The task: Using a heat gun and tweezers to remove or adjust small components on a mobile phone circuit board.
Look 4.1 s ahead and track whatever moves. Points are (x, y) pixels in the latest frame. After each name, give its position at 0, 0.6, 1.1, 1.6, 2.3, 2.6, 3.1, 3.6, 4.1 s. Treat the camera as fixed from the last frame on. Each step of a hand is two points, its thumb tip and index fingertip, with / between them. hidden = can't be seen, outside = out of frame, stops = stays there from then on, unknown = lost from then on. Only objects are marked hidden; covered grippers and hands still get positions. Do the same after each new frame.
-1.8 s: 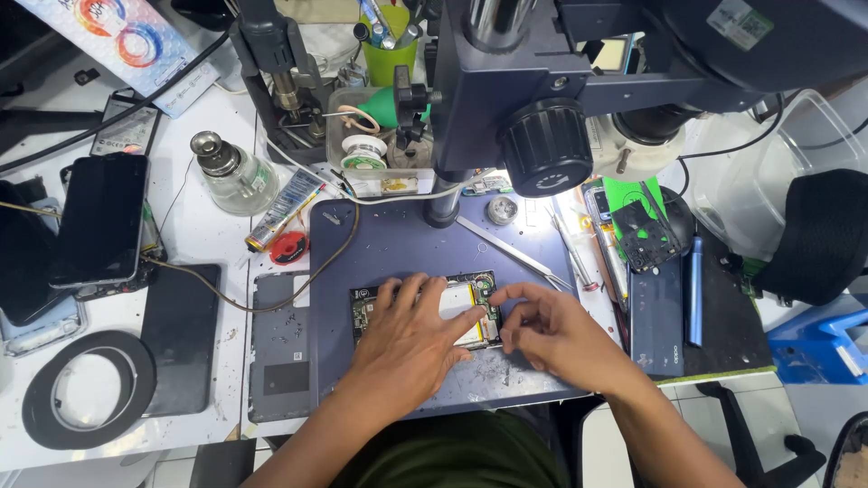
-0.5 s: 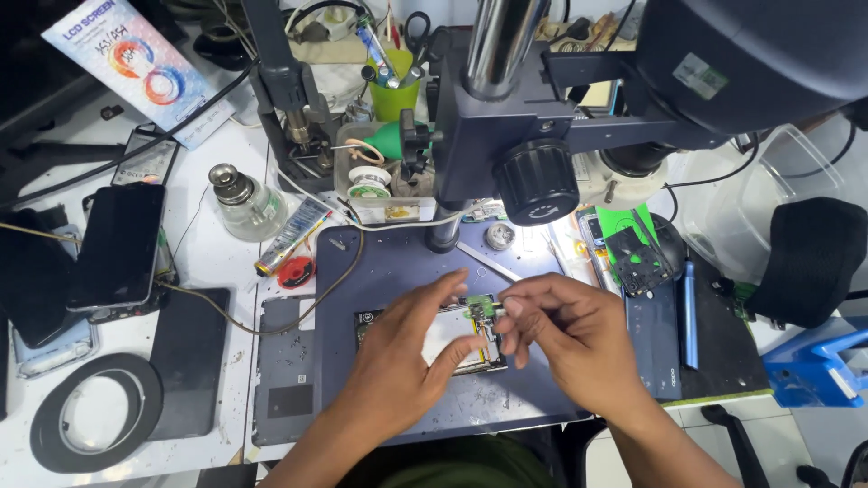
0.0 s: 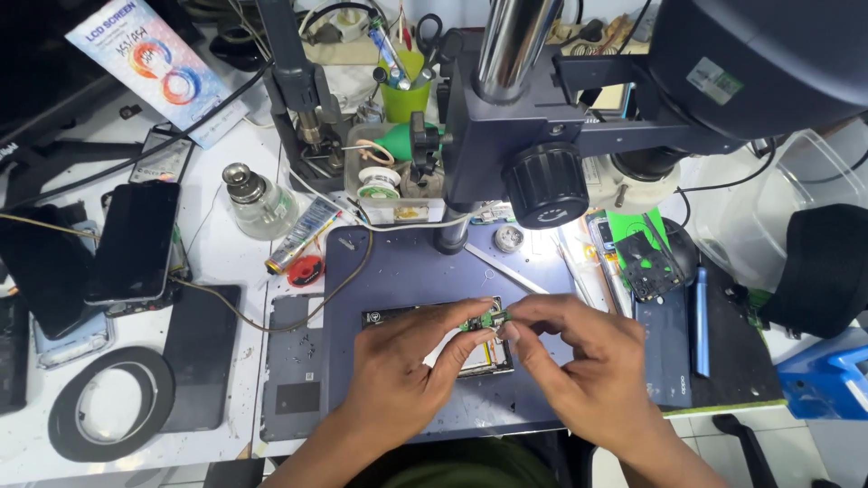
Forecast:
opened smartphone with exposed internals: (438, 342) (438, 342) (438, 342) (438, 342) (438, 342) (438, 342) (442, 338) (418, 353) (183, 315)
small green circuit board: (481, 321) (481, 330) (479, 321) (479, 322) (465, 309) (474, 314) (528, 294) (516, 301) (506, 298)
left hand: (487, 332)/(487, 308) (478, 344)/(484, 315) (477, 335)/(477, 311) (479, 337)/(469, 307) (463, 324)/(454, 293) (471, 330)/(462, 299) (462, 390)/(456, 307) (434, 392)/(429, 322) (227, 322)/(168, 291)
right hand: (511, 329)/(513, 316) (505, 336)/(502, 328) (513, 342)/(511, 329) (515, 349)/(514, 336) (468, 333)/(467, 341) (511, 311)/(486, 294) (542, 306)/(540, 294) (529, 309)/(530, 303) (518, 311)/(517, 303)

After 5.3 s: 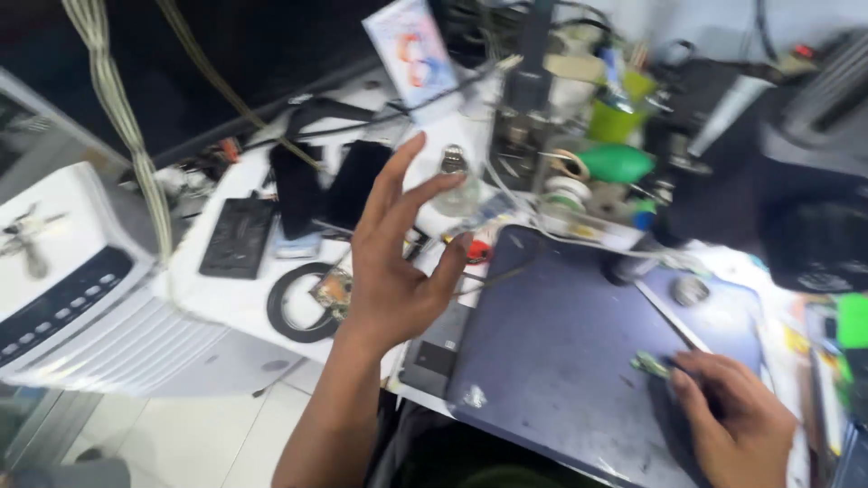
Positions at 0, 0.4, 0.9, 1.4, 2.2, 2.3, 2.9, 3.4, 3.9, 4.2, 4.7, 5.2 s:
small green circuit board: (650, 365) (652, 364) (665, 366) (714, 366) (590, 366) (589, 365) (580, 382) (574, 377) (580, 363) (585, 355) stops
black circuit board holder clamp: (237, 237) (254, 225) (249, 262) (610, 366) (620, 357) stops
left hand: (454, 226)/(458, 186) (277, 238)/(240, 220) (281, 273)/(276, 254) (604, 425)/(626, 348) (574, 360)/(598, 348) (571, 363)/(596, 353) (585, 392)/(591, 364) (580, 399)/(587, 359) (587, 377)/(589, 354) (580, 356)/(587, 345) stops
right hand: (678, 374)/(679, 366) (672, 371)/(678, 357) (671, 381)/(674, 361) (733, 383)/(733, 379) (595, 391)/(600, 382) (590, 390)/(597, 382) (588, 389)/(584, 379) (587, 388)/(582, 370) (597, 363)/(592, 360) (600, 359)/(594, 358) (605, 352)/(596, 356) (603, 352)/(596, 360)

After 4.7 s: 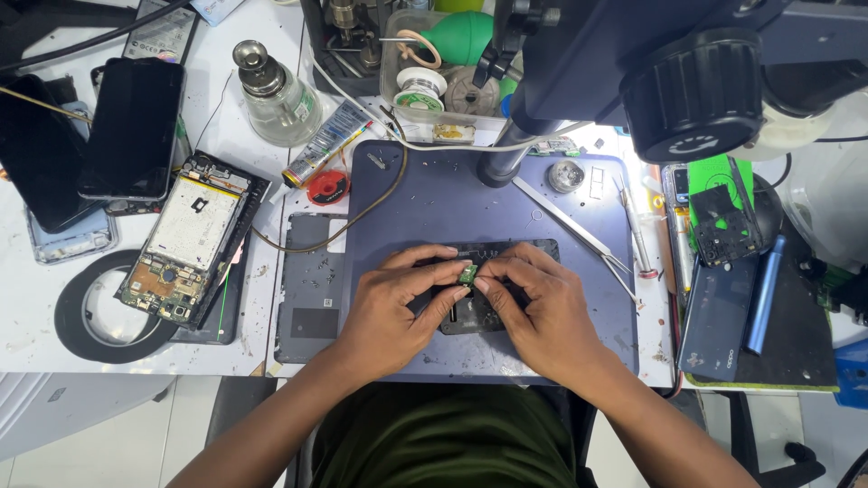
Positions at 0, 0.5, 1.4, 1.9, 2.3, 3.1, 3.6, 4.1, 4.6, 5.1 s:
small green circuit board: (468, 274) (468, 274) (467, 295) (465, 298) (466, 298) (461, 298) (458, 298) (458, 299) (476, 329) (476, 329)
black circuit board holder clamp: (492, 287) (492, 287) (492, 287) (492, 287) (492, 287) (488, 287) (488, 287) (489, 287) (478, 286) (464, 286)
left hand: (463, 289)/(468, 265) (460, 287)/(467, 265) (455, 298)/(473, 287) (463, 321)/(474, 271) (461, 321)/(475, 270) (466, 323)/(467, 272) (465, 321)/(464, 272) (463, 320)/(462, 274) (451, 356)/(431, 257) (436, 373)/(453, 233)
right hand: (484, 272)/(476, 279) (482, 273)/(477, 283) (482, 291)/(475, 274) (480, 297)/(474, 280) (520, 297)/(523, 250) (516, 337)/(568, 280) (522, 337)/(564, 263) (522, 334)/(567, 283) (518, 316)/(541, 252) (474, 356)/(520, 271)

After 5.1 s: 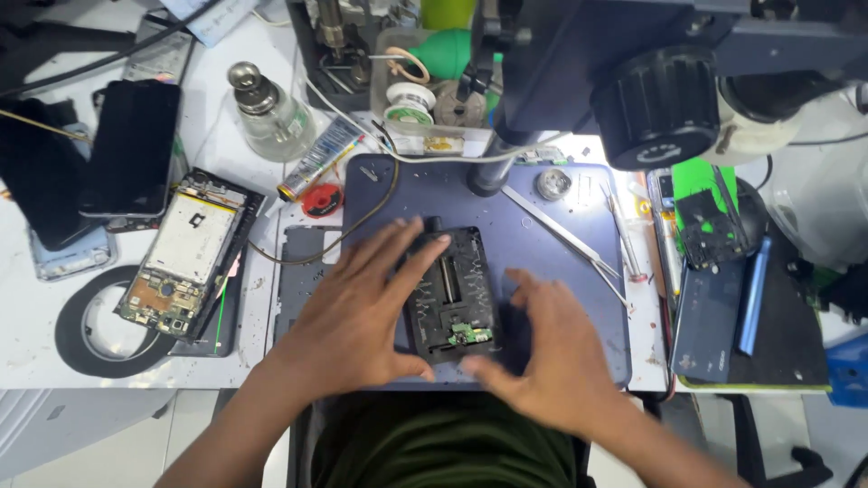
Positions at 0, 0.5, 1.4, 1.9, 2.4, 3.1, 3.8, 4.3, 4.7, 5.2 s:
small green circuit board: (469, 333) (469, 333) (469, 333) (505, 289) stops
left hand: (429, 380)/(441, 243) (419, 294)/(403, 242) (375, 296)/(395, 279) (372, 298)/(396, 278) (389, 296)/(397, 279) (387, 296)/(393, 277) (380, 294)/(396, 277) (374, 292)/(395, 282) (425, 316)/(409, 253) (450, 346)/(427, 255)
right hand: (465, 363)/(509, 279) (405, 375)/(489, 258) (492, 346)/(515, 258) (498, 314)/(505, 266) (499, 307)/(509, 270) (500, 306)/(507, 269) (499, 309)/(512, 263) (516, 308)/(513, 266) stops

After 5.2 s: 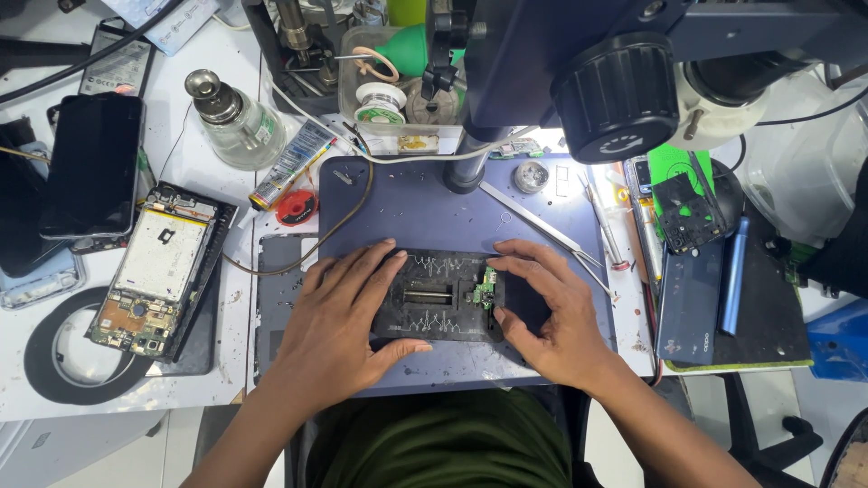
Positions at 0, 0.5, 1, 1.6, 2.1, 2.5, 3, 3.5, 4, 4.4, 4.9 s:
small green circuit board: (484, 287) (481, 296) (480, 301) stops
black circuit board holder clamp: (437, 294) (435, 303) (434, 307) stops
long metal tweezers: (542, 226) (542, 226) (542, 226) (542, 226) (542, 226) (542, 226) (542, 226) (542, 226) (542, 226) (569, 228) (630, 256)
hot air gun with black hose: (292, 22) (292, 22) (292, 22) (292, 22) (292, 22) (292, 22) (292, 22) (292, 22) (292, 22) (292, 22) outside
left hand: (430, 348)/(401, 257) (424, 361)/(402, 269) (377, 319)/(372, 289) (358, 317)/(366, 299) (356, 314)/(366, 301) (361, 319)/(367, 301) (354, 315)/(366, 300) (359, 311)/(367, 300) (358, 311)/(353, 269) (255, 67)/(252, 52) outside
right hand: (499, 306)/(490, 266) (493, 313)/(487, 269) (482, 318)/(482, 282) (481, 319)/(482, 283) (484, 319)/(483, 281) (483, 318)/(482, 281) (488, 317)/(482, 282) (507, 316)/(485, 278) (538, 272)/(533, 241) (578, 229)/(579, 229) (596, 258)/(589, 247)

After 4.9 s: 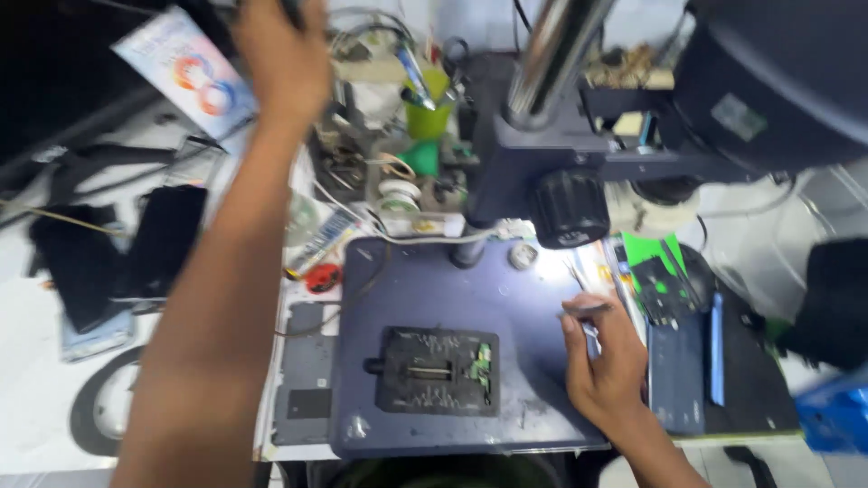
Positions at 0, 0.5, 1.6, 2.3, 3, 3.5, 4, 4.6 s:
small green circuit board: (480, 366) (480, 366) (480, 366) (480, 366) (480, 366) (480, 366) (501, 376) (500, 374)
long metal tweezers: (589, 310) (582, 319) (565, 325) (565, 326) (560, 331) (567, 340) (540, 417) (534, 414)
hot air gun with black hose: (293, 20) (336, 259) (409, 251) (403, 249) (369, 248) (311, 106) (287, 229) (287, 246)
left hand: outside/(293, 0) (359, 229)/(343, 220) (424, 234)/(424, 201) (410, 227)/(411, 197) (365, 206)/(383, 180) (306, 61)/(277, 11) (288, 189)/(313, 183) (285, 207)/(311, 201)
right hand: (574, 318)/(568, 308) (557, 335)/(558, 329) (551, 341)/(552, 336) (545, 341)/(549, 339) (541, 342)/(542, 343) (546, 347)/(544, 349) (544, 474)/(544, 413) (540, 462)/(526, 434)

